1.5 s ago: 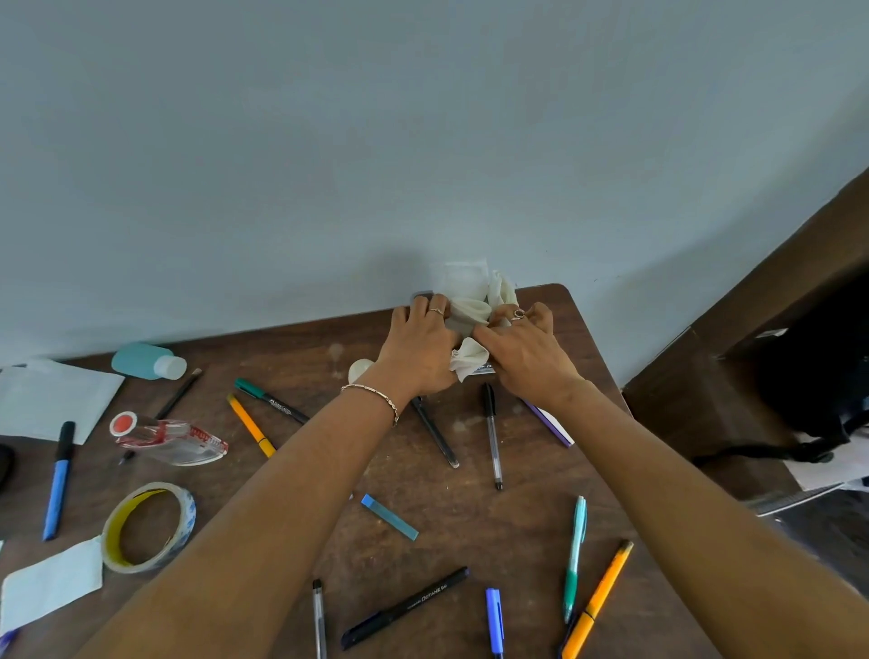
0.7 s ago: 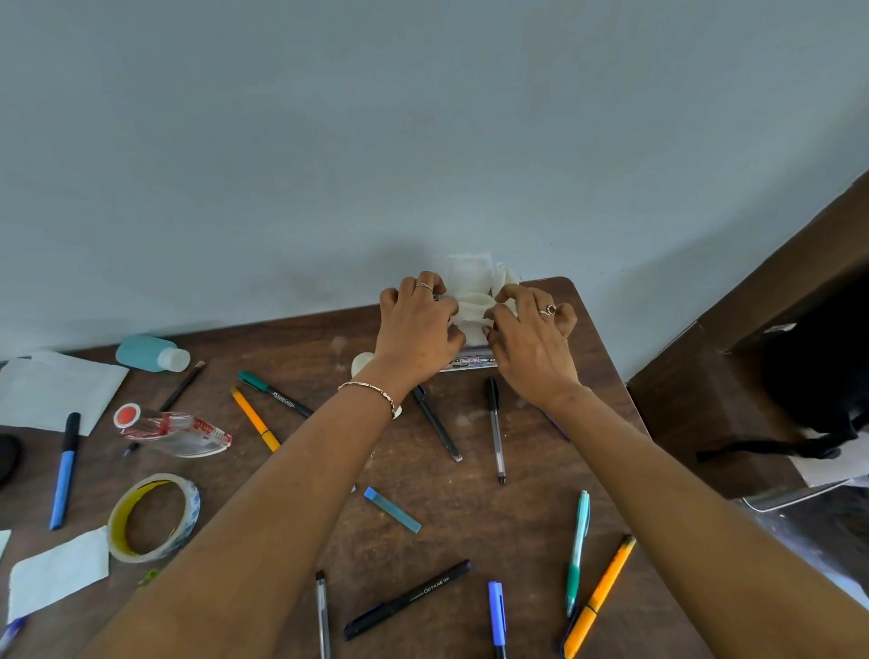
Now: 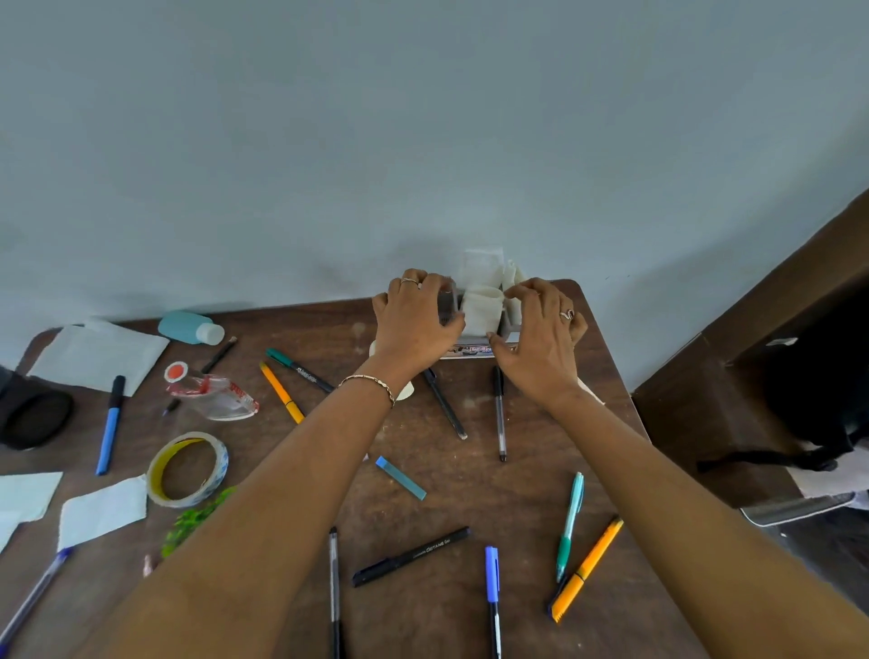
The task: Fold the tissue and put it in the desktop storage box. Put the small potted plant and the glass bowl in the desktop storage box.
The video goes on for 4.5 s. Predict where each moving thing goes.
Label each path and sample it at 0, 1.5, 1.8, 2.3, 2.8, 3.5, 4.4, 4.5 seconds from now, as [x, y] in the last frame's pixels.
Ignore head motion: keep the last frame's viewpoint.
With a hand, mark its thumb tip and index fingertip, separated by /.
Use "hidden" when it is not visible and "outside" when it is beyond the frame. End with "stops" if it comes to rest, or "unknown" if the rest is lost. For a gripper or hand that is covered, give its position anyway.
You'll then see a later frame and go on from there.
left hand: [461, 311]/[447, 285] outside outside outside outside outside outside outside
right hand: [494, 337]/[509, 296] outside outside outside outside outside outside outside

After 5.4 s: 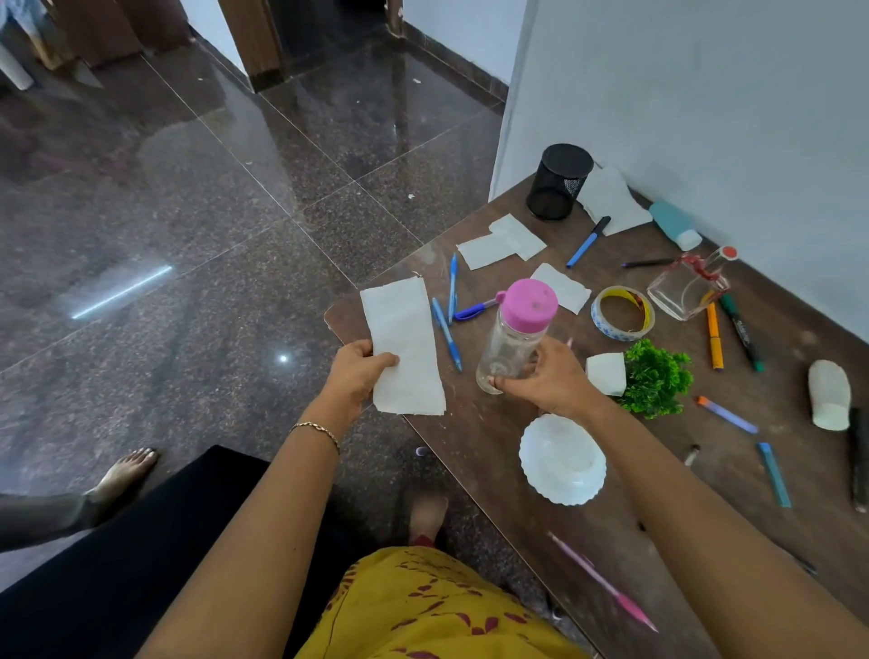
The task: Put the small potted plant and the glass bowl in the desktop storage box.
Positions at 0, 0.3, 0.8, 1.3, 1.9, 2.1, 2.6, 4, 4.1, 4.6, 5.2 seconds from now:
long white tissue: [403, 347] [404, 352] [516, 213] outside outside outside outside outside outside outside outside
left hand: [395, 357]/[393, 350] [397, 346]/[399, 340] [498, 177]/[501, 171] outside outside outside outside outside outside outside outside
right hand: [486, 379]/[500, 336] [491, 389]/[517, 329] [664, 253]/[657, 219] outside outside outside outside outside outside outside outside

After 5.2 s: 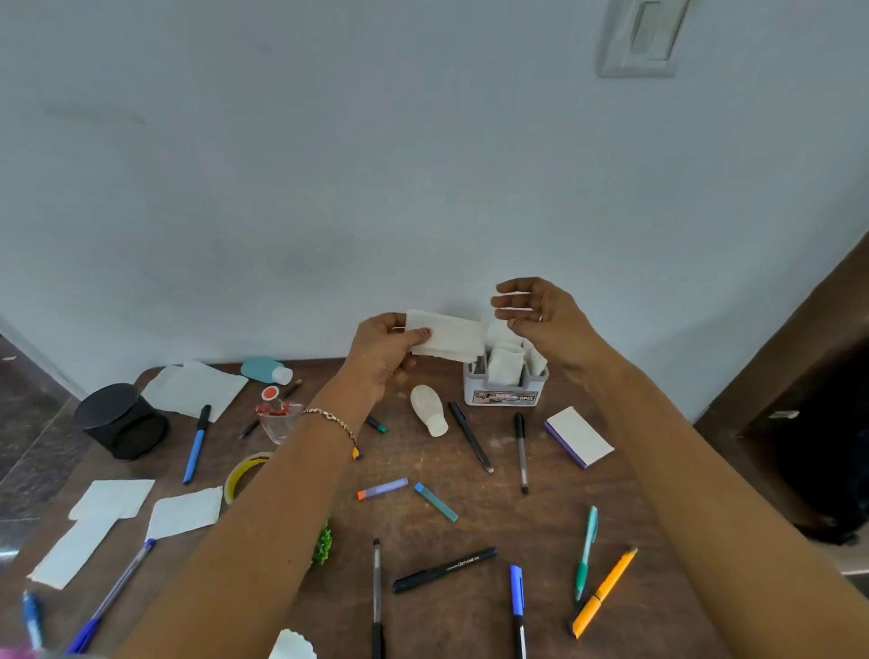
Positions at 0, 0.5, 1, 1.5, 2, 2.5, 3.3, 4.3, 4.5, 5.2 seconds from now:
gray desktop storage box: [504, 382] [504, 382] [504, 382] [504, 382] [504, 382] [501, 378] [442, 341] [377, 366] stops
long white tissue: [445, 336] [465, 336] [461, 345] [476, 351] [345, 343] stops
left hand: [431, 332]/[422, 325] [452, 330]/[448, 317] [446, 334]/[445, 319] [464, 324]/[472, 291] [482, 322]/[467, 313] [473, 361]/[470, 369] [400, 326]/[402, 326] [336, 351]/[341, 355] [336, 352]/[343, 357] [355, 369]/[331, 364]
right hand: [516, 326]/[499, 292] [538, 343]/[525, 325] [526, 344]/[514, 332] [533, 352]/[521, 339] [548, 359]/[534, 343] [535, 374]/[535, 366] [478, 329]/[469, 339] [405, 356]/[400, 362] [405, 354]/[400, 362] [429, 370]/[426, 367]

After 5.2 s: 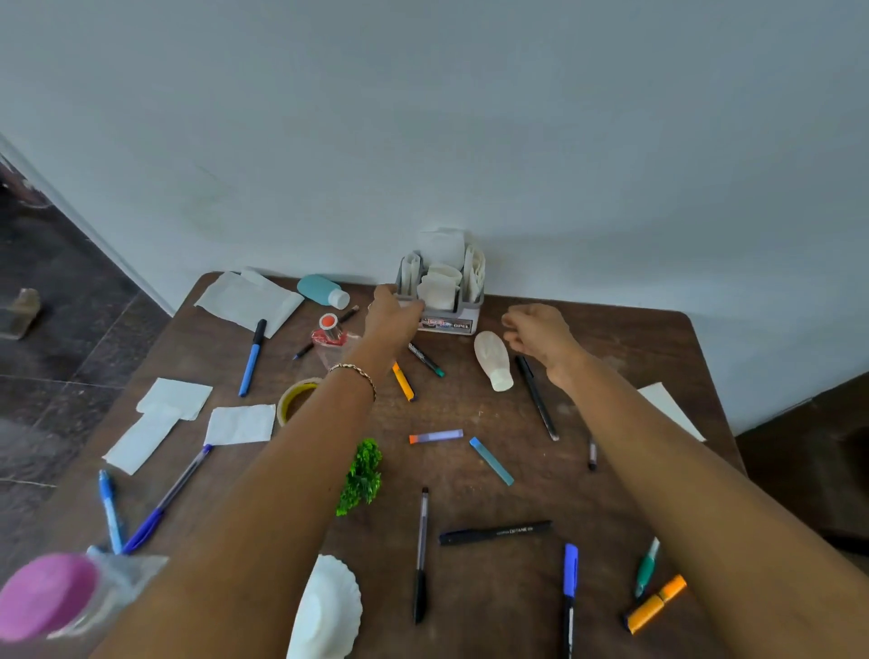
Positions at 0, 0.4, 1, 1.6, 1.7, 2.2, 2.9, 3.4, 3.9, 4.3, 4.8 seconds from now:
white scalloped bowl: [323, 609] [323, 609] [323, 609] [333, 573] [331, 575] [303, 572] [430, 452] [554, 335] [528, 312] [523, 306] [524, 305]
left hand: [421, 304]/[395, 294] [437, 415]/[418, 393] [329, 589]/[307, 563] [344, 648]/[284, 573] [342, 649]/[284, 572] [293, 618]/[272, 577] [369, 451]/[438, 451] [535, 349]/[525, 334] [506, 314]/[505, 302] [507, 325]/[492, 290] [509, 342]/[497, 304]
right hand: [506, 318]/[502, 314] [525, 419]/[510, 417] [411, 535]/[397, 533] [364, 615]/[344, 572] [368, 606]/[342, 573] [340, 577]/[303, 553] [469, 440]/[469, 431] [603, 338]/[601, 333] [560, 314]/[561, 312] [553, 308]/[553, 311] [557, 316]/[564, 314]

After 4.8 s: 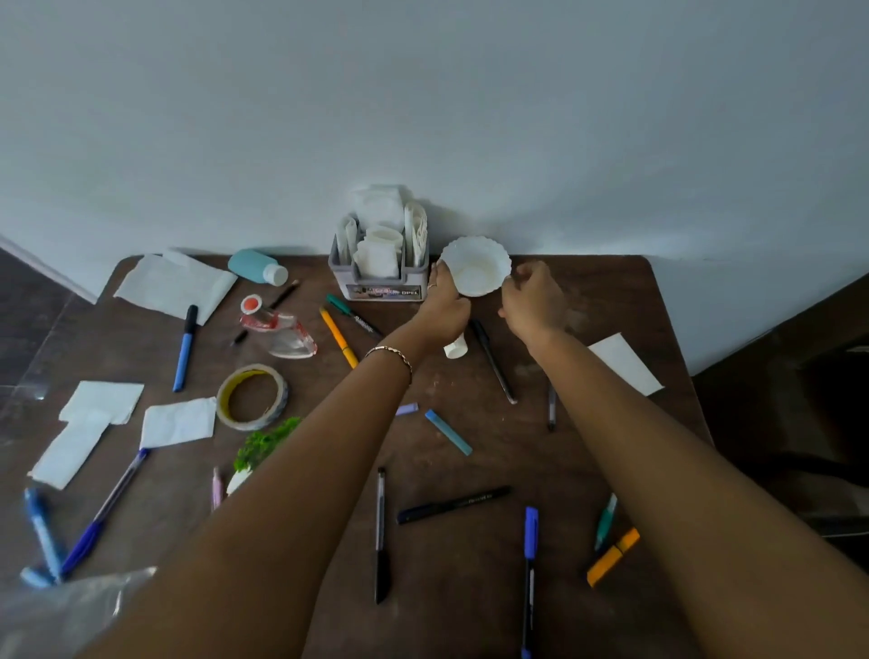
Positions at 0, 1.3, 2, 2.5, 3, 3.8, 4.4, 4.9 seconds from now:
small green plant in white pot: [261, 450] [288, 455] [409, 302] [479, 224] [473, 244] [477, 246] [476, 243] [478, 250]
left hand: [458, 308]/[445, 267] [280, 486]/[254, 438] [404, 356]/[398, 319] [461, 263]/[455, 226] [455, 268]/[458, 249] [463, 283]/[454, 260] [468, 279]/[462, 262] [381, 340]/[377, 313]
right hand: [508, 275]/[517, 271] [294, 493]/[317, 424] [400, 337]/[427, 304] [488, 244]/[501, 221] [485, 258]/[493, 239] [488, 274]/[512, 235] [473, 267]/[497, 249] [430, 316]/[445, 309]

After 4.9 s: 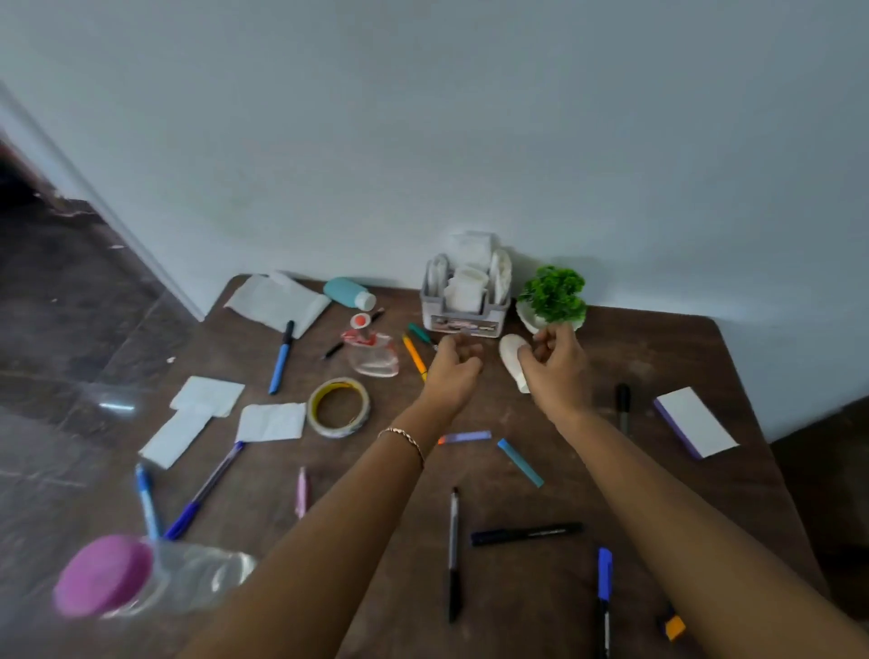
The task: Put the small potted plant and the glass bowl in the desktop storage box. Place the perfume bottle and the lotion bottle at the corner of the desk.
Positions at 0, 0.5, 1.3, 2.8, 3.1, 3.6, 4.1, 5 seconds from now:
clear perfume bottle with red top: [369, 349] [369, 349] [369, 349] [399, 342] [469, 335] [510, 320] [398, 296] [400, 282]
left hand: [472, 366]/[467, 342] [338, 499]/[337, 468] [348, 483]/[344, 457] [401, 340]/[390, 318] [475, 330]/[466, 309] [524, 308]/[513, 302] [399, 274]/[394, 273] [401, 267]/[394, 261]
right hand: [522, 348]/[537, 343] [376, 467]/[378, 460] [405, 486]/[400, 463] [403, 349]/[410, 328] [468, 346]/[481, 323] [508, 331]/[520, 312] [447, 299]/[450, 286] [480, 309]/[478, 303]

